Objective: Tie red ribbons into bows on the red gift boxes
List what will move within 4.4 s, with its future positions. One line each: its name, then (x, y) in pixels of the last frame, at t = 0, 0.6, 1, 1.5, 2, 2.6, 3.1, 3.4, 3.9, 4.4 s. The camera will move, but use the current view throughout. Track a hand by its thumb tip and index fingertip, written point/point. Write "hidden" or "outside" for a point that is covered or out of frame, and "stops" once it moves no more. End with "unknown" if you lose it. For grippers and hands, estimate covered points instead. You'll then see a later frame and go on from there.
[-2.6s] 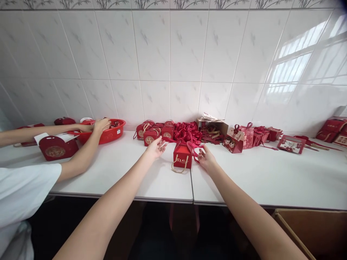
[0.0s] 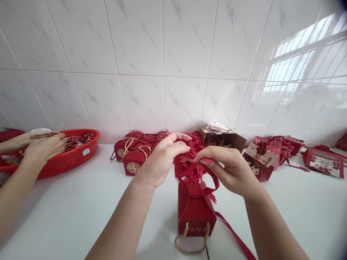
red gift box with rope handle: (196, 211) (196, 211) (195, 208) (195, 209) (197, 220) (206, 241) (209, 257) outside outside outside
red satin ribbon: (203, 168) (199, 160) (200, 205) (201, 209) (204, 222) (219, 247) (225, 254) outside outside (222, 255)
left hand: (190, 145)/(191, 139) (184, 145)/(186, 122) (129, 187)/(149, 163) (181, 194)/(173, 194) (180, 195)/(170, 201) (192, 217)/(195, 232) (187, 223)/(201, 218) (197, 224)/(210, 230) (179, 219)/(180, 224) (184, 215)/(172, 228)
right hand: (204, 160)/(193, 163) (215, 151)/(203, 151) (264, 184)/(260, 190) (210, 187)/(204, 181) (216, 202)/(229, 206) (214, 204)/(213, 216) (206, 230)/(210, 232) (210, 239)/(220, 231) (220, 227)/(226, 225) (228, 229)/(236, 234)

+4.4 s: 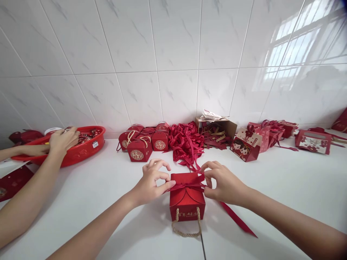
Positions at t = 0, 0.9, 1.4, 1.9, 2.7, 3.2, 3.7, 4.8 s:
red gift box with rope handle: (187, 198) (189, 203) (276, 171) (289, 158) stops
red satin ribbon: (187, 185) (185, 187) (277, 156) (297, 146) stops
red gift box with rope handle: (139, 149) (139, 149) (139, 149) (139, 149) (139, 149) (139, 149) (151, 156) (172, 184)
red satin ribbon: (235, 217) (235, 217) (235, 217) (209, 214) (194, 173) (210, 174) (236, 175) (198, 178)
left hand: (174, 181)/(166, 191) (180, 197)/(176, 173) (188, 191)/(189, 176) (200, 201)/(208, 194) (195, 197)/(200, 196) (144, 138)/(134, 131) (149, 153)/(139, 146) (164, 192)/(161, 163)
right hand: (209, 190)/(213, 191) (194, 224)/(177, 173) (267, 161)/(273, 147) (213, 209)/(211, 214) (198, 144)/(198, 147) unknown

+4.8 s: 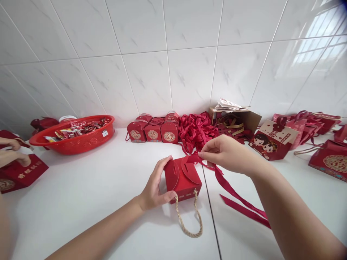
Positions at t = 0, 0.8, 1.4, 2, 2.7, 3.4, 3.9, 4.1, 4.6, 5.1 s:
red gift box with rope handle: (183, 180) (184, 181) (185, 183) (191, 181) (192, 189) (193, 187) (196, 191) stops
red satin ribbon: (230, 191) (230, 200) (237, 199) (255, 199) (252, 207) hidden (243, 197) (240, 196) (239, 195) (232, 191)
left hand: (175, 192)/(172, 157) (175, 192)/(174, 158) (181, 180)/(182, 166) (187, 167)/(189, 167) (187, 172)/(187, 169) (176, 157)/(171, 159) (176, 160)/(174, 161) (176, 161)/(173, 161) (176, 161)/(174, 162) (168, 164)/(160, 169)
right hand: (202, 156)/(212, 165) (206, 165)/(209, 173) (196, 168)/(197, 173) (195, 168)/(186, 159) (195, 178)/(191, 169) (201, 158)/(197, 154) (189, 160)/(184, 152) (189, 164)/(185, 155) (188, 166)/(184, 158) (198, 155)/(195, 151)

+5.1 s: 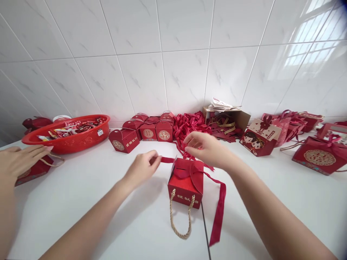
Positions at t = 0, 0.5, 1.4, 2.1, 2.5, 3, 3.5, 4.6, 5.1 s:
red satin ribbon: (213, 179) (209, 187) (189, 176) (198, 177) (197, 178) (195, 176) (194, 175) (200, 151) (187, 129)
left hand: (161, 161)/(153, 165) (180, 164)/(174, 166) (171, 169)/(152, 177) (163, 183)/(151, 203) (161, 182)/(158, 210) (155, 177)/(154, 165) (157, 179)/(156, 177) (168, 108)/(176, 111) (193, 134)/(190, 146)
right hand: (188, 150)/(185, 147) (194, 173)/(213, 182) (212, 179)/(219, 180) (221, 212)/(217, 219) (214, 210)/(204, 205) (208, 202)/(203, 198) (224, 176)/(225, 177) (213, 92)/(205, 109) (186, 130)/(173, 132)

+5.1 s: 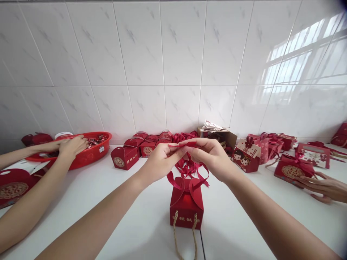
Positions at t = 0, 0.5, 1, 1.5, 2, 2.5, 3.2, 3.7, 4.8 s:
red satin ribbon: (187, 148) (183, 156) (187, 192) (189, 192) (187, 189) stops
left hand: (191, 151)/(189, 160) (177, 149)/(182, 164) (122, 205)/(119, 200) (183, 190)/(173, 191) (174, 205)/(170, 210) (179, 191)/(185, 197) (177, 194)/(189, 192) (185, 193)/(191, 198) (181, 185)/(180, 194)
right hand: (187, 149)/(178, 150) (199, 158)/(182, 156) (247, 196)/(244, 203) (195, 187)/(195, 176) (206, 183)/(208, 195) (192, 181)/(191, 189) (192, 195)/(195, 194) (193, 198)/(195, 197) (200, 188)/(202, 192)

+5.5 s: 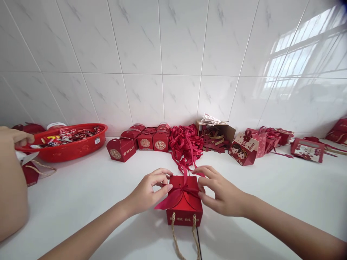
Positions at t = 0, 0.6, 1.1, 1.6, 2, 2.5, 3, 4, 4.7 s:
red gift box with rope handle: (184, 201) (263, 189) (293, 159) stops
red satin ribbon: (183, 189) (263, 173) (300, 151) hidden hidden hidden hidden hidden hidden
red gift box with rope handle: (121, 149) (121, 149) (124, 148) (168, 166) (172, 160) (172, 160) (177, 153) (179, 158) (182, 156)
red satin ribbon: hidden hidden hidden (197, 165) (209, 128) (217, 142) (229, 164) (210, 176) (214, 180)
left hand: (171, 184)/(165, 194) (139, 160)/(123, 150) (132, 154)/(114, 151) (163, 182)/(160, 160) (166, 177)/(164, 157) (166, 178)/(164, 157) (167, 156)/(169, 145) (180, 160)/(187, 162) (180, 158)/(185, 160)
right hand: (200, 198)/(201, 196) (259, 185)/(260, 165) (202, 172)/(200, 171) (201, 167)/(194, 169) (221, 131)/(217, 128) unknown

